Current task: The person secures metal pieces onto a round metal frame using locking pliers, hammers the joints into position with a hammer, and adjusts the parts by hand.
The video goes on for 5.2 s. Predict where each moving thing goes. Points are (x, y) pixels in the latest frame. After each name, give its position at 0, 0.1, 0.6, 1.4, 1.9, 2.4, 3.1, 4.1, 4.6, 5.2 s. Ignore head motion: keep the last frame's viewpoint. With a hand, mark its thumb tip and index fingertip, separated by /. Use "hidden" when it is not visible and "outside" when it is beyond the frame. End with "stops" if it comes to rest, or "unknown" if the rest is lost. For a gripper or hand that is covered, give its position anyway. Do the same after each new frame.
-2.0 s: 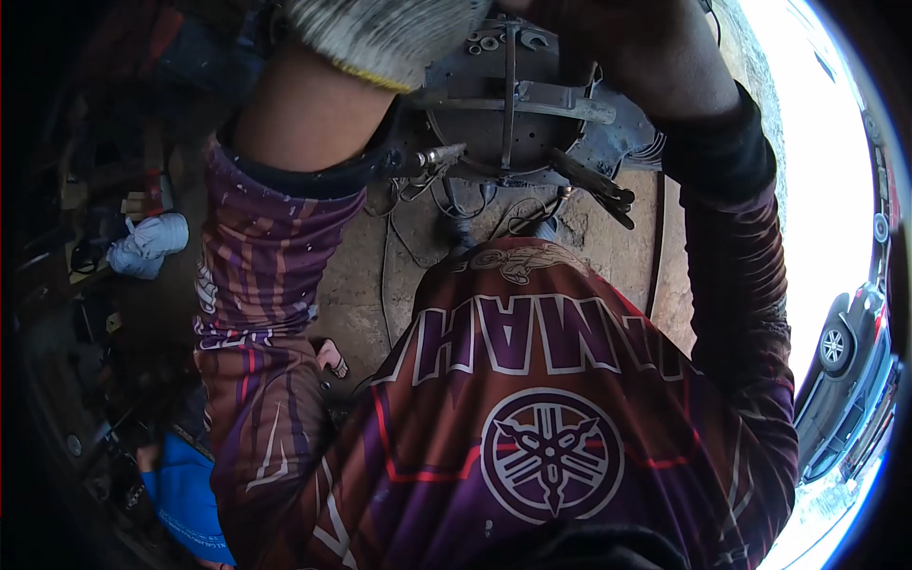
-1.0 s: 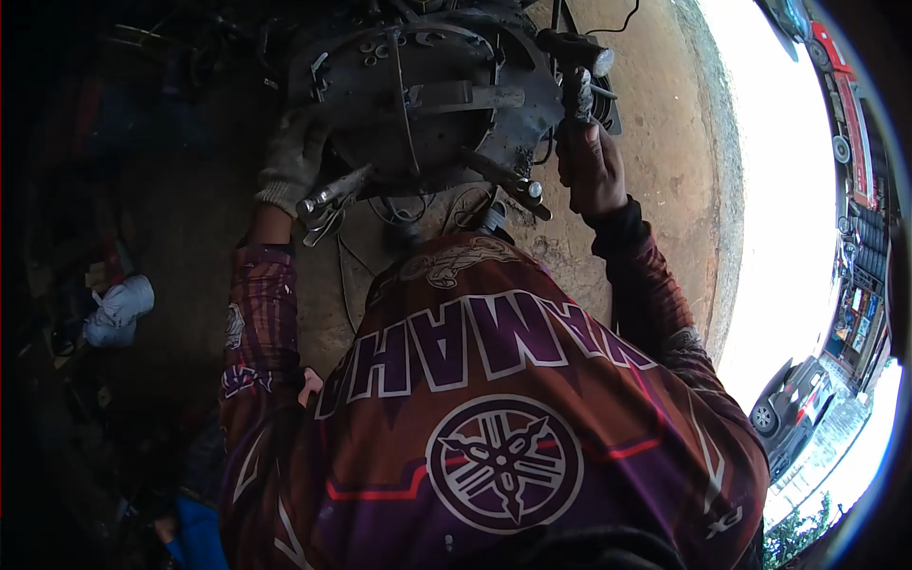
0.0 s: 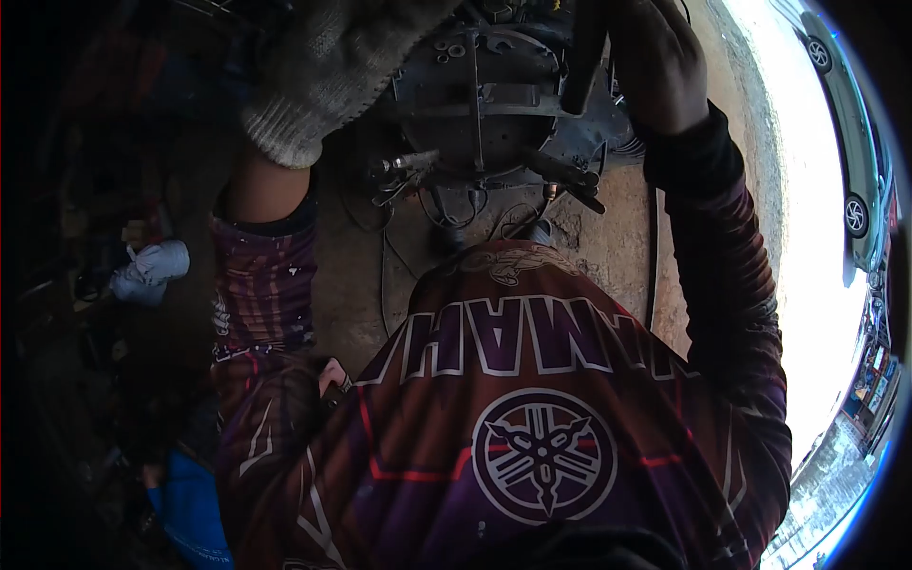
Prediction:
ball-peen hammer: (586, 43) (470, 36) (332, 129) (348, 152) outside (684, 188) (636, 224) (615, 255) (547, 262) (445, 265)
flat steel bar: (475, 110) (475, 110) (471, 108) (469, 107) (504, 110) (496, 105) (458, 109) (486, 113) (475, 108) (509, 137)
left hand: (404, 7)/outside (448, 20)/outside (336, 174)/(321, 161) (346, 192)/(337, 182) (358, 17)/outside (386, 73)/(381, 50) (378, 127)/(361, 106) (374, 145)/(389, 131) (382, 102)/(387, 85) (428, 129)/(442, 107)
right hand: (600, 8)/outside outside (567, 102)/(567, 88) (566, 104)/(569, 94) outside (677, 170)/(670, 166) (627, 223)/(623, 222) (606, 232)/(606, 226) (540, 283)/(552, 256) (446, 302)/(463, 292)

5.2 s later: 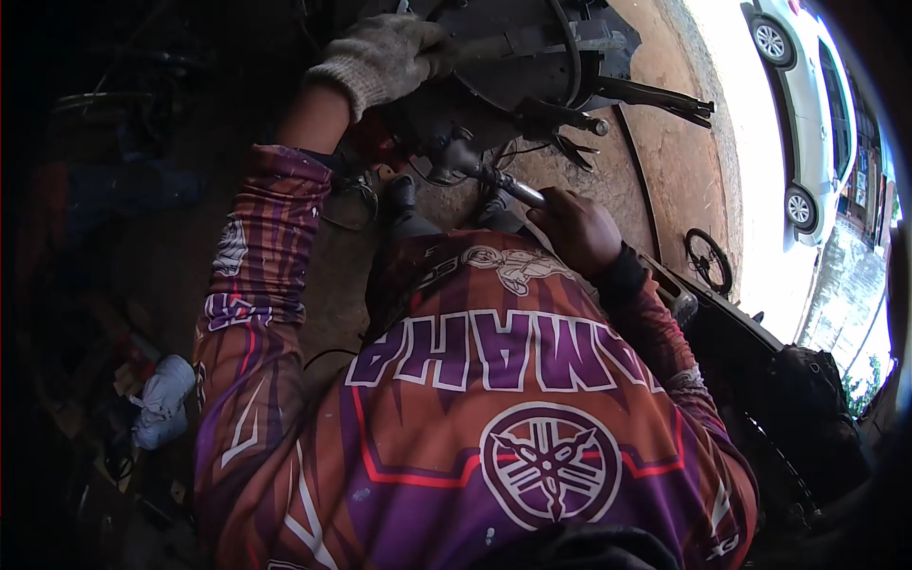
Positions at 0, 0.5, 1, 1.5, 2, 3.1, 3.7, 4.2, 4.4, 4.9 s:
ball-peen hammer: (509, 184) (499, 140) (513, 144) (502, 144) (483, 164) (542, 223) (611, 146) (595, 77) (582, 81) (565, 56)
flat steel bar: (513, 44) (524, 49) (538, 54) (534, 53) (528, 55) (508, 39) (428, 16) (393, 11) (408, 17) (389, 36)
left hand: (438, 57)/(438, 36) (460, 65)/(457, 39) (470, 68)/(464, 38) (472, 65)/(465, 37) (475, 67)/(466, 45) (426, 58)/(432, 32) (344, 61)/(330, 42) (308, 39)/(292, 27) (353, 42)/(331, 26) (359, 53)/(338, 47)
right hand: (530, 217)/(538, 201) (518, 179)/(534, 180) (525, 187)/(544, 193) (522, 186)/(543, 195) (516, 193)/(537, 202) (551, 246)/(563, 249) (593, 166)/(594, 178) (586, 94)/(571, 95) (580, 100)/(562, 98) (577, 77)/(560, 85)

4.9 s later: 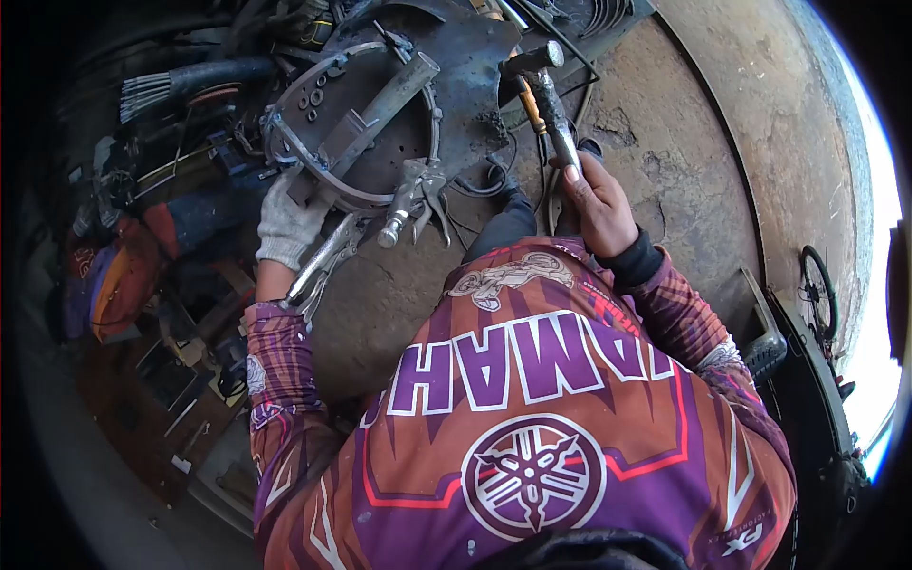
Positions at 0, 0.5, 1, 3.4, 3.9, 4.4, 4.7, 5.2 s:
ball-peen hammer: (556, 125) (537, 112) (515, 115) hidden hidden (538, 179) (515, 174) (542, 181)
flat steel bar: (368, 125) (359, 134) (356, 132) hidden hidden (353, 150) stops
left hand: (327, 187)/(312, 176) (428, 72)/(426, 40) (415, 52)/(415, 34) unknown
right hand: (568, 166)/(552, 173) (556, 151)/(540, 158) (536, 150)/(522, 166) unknown

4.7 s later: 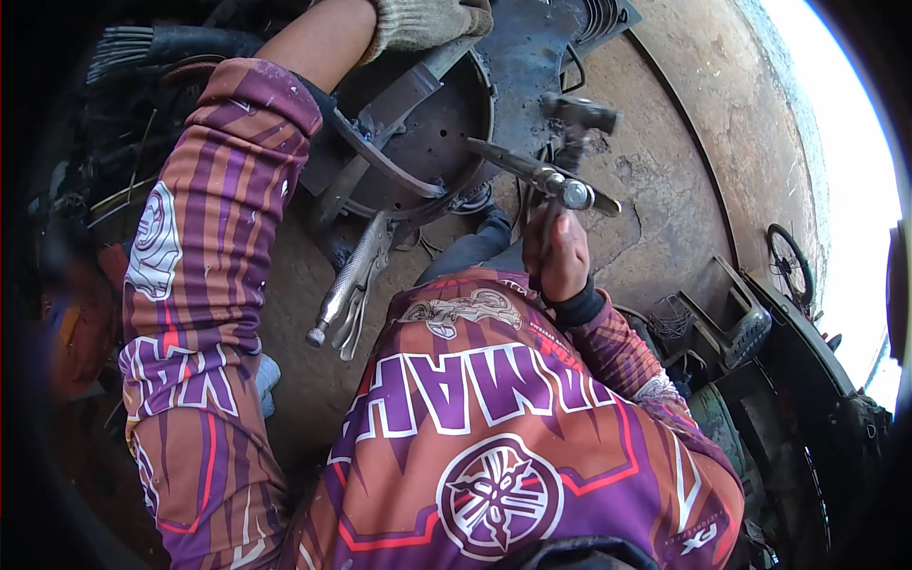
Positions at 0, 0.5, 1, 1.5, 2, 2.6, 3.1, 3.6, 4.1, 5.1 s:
ball-peen hammer: (566, 164) (597, 170) (539, 175) (528, 185) (560, 187) (534, 176) (559, 187) (514, 174) (548, 172) (517, 179)
flat steel bar: (383, 128) (386, 123) (388, 118) (354, 137) (385, 114) (376, 117) stops
left hand: (493, 17)/(476, 18) (492, 14)/(477, 14) (490, 17)/(476, 18) (431, 39)/(433, 30) (462, 22)/(453, 18) (449, 22)/(441, 19) (461, 23)/(450, 20) (453, 20)/(445, 18) (458, 21)/(447, 18) (447, 22)/(437, 22)
right hand: (566, 215)/(530, 225) (573, 216)/(538, 214) (551, 219)/(527, 238) (545, 219)/(524, 240) (543, 224)/(524, 231) (541, 218)/(526, 238) (550, 226)/(534, 244) (534, 212)/(523, 232) (554, 212)/(536, 237) (533, 217)/(525, 237)

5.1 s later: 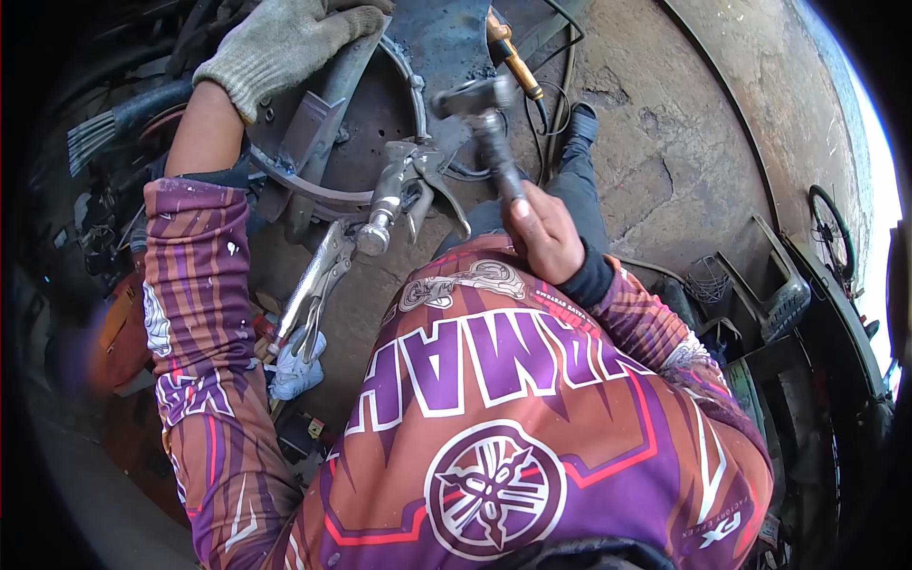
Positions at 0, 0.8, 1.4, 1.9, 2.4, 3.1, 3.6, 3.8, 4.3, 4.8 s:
ball-peen hammer: (499, 157) (520, 122) (528, 113) (522, 120) (528, 121) (518, 101) (516, 55) (526, 50) (501, 80) (512, 123)
flat steel bar: (328, 125) (300, 176) (292, 207) (310, 213) (318, 216) (304, 220) (304, 220) (328, 181) (362, 160) (353, 172)
left hand: (375, 13)/(373, 11) (276, 73)/(288, 40) (306, 155)/(286, 138) (329, 194)/(314, 179) (334, 203)/(319, 181) (256, 319)/(237, 302) (303, 263)/(279, 253) (320, 226)/(292, 213) (347, 214)/(325, 201) (326, 229)/(303, 217)
right hand: (517, 198)/(515, 218) (531, 166)/(528, 195) (543, 155)/(551, 178) (539, 159)/(552, 178) (545, 159)/(550, 172) (540, 143)/(542, 150) (544, 103)/(546, 103) (553, 94)/(554, 93) (532, 105)/(546, 100) (537, 157)/(537, 168)

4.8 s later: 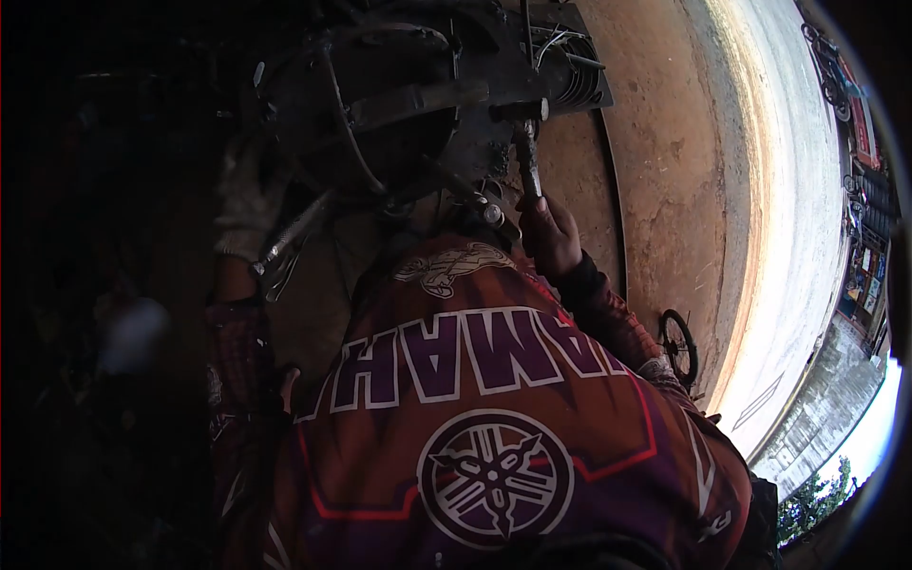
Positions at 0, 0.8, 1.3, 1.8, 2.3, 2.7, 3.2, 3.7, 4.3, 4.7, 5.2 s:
ball-peen hammer: (529, 164) (523, 146) (500, 158) (505, 151) (526, 153) (538, 149) (554, 163) (575, 141) (548, 115) (561, 128) (571, 116)
flat steel bar: (392, 111) (426, 107) (428, 101) (426, 94) (424, 96) (417, 101) (402, 115) (400, 115) (372, 122) (404, 114) (417, 114)
left hand: (283, 155)/(267, 126) (482, 94)/(479, 68) (503, 71)/(483, 47) (506, 70)/(490, 42) (503, 70)/(485, 46) (503, 68)/(489, 38) (444, 68)/(449, 53) (302, 9)/outside (283, 154)/(263, 129) (305, 148)/(278, 125) (322, 141)/(287, 116)
right hand: (540, 198)/(519, 208) (531, 180)/(510, 197) (505, 192)/(486, 211) (510, 187)/(490, 207) (524, 192)/(501, 211) (537, 185)/(513, 204) (553, 194)/(532, 206) (573, 176)/(552, 183) (560, 155)/(539, 163) (566, 163)/(547, 170) (574, 156)/(555, 160)

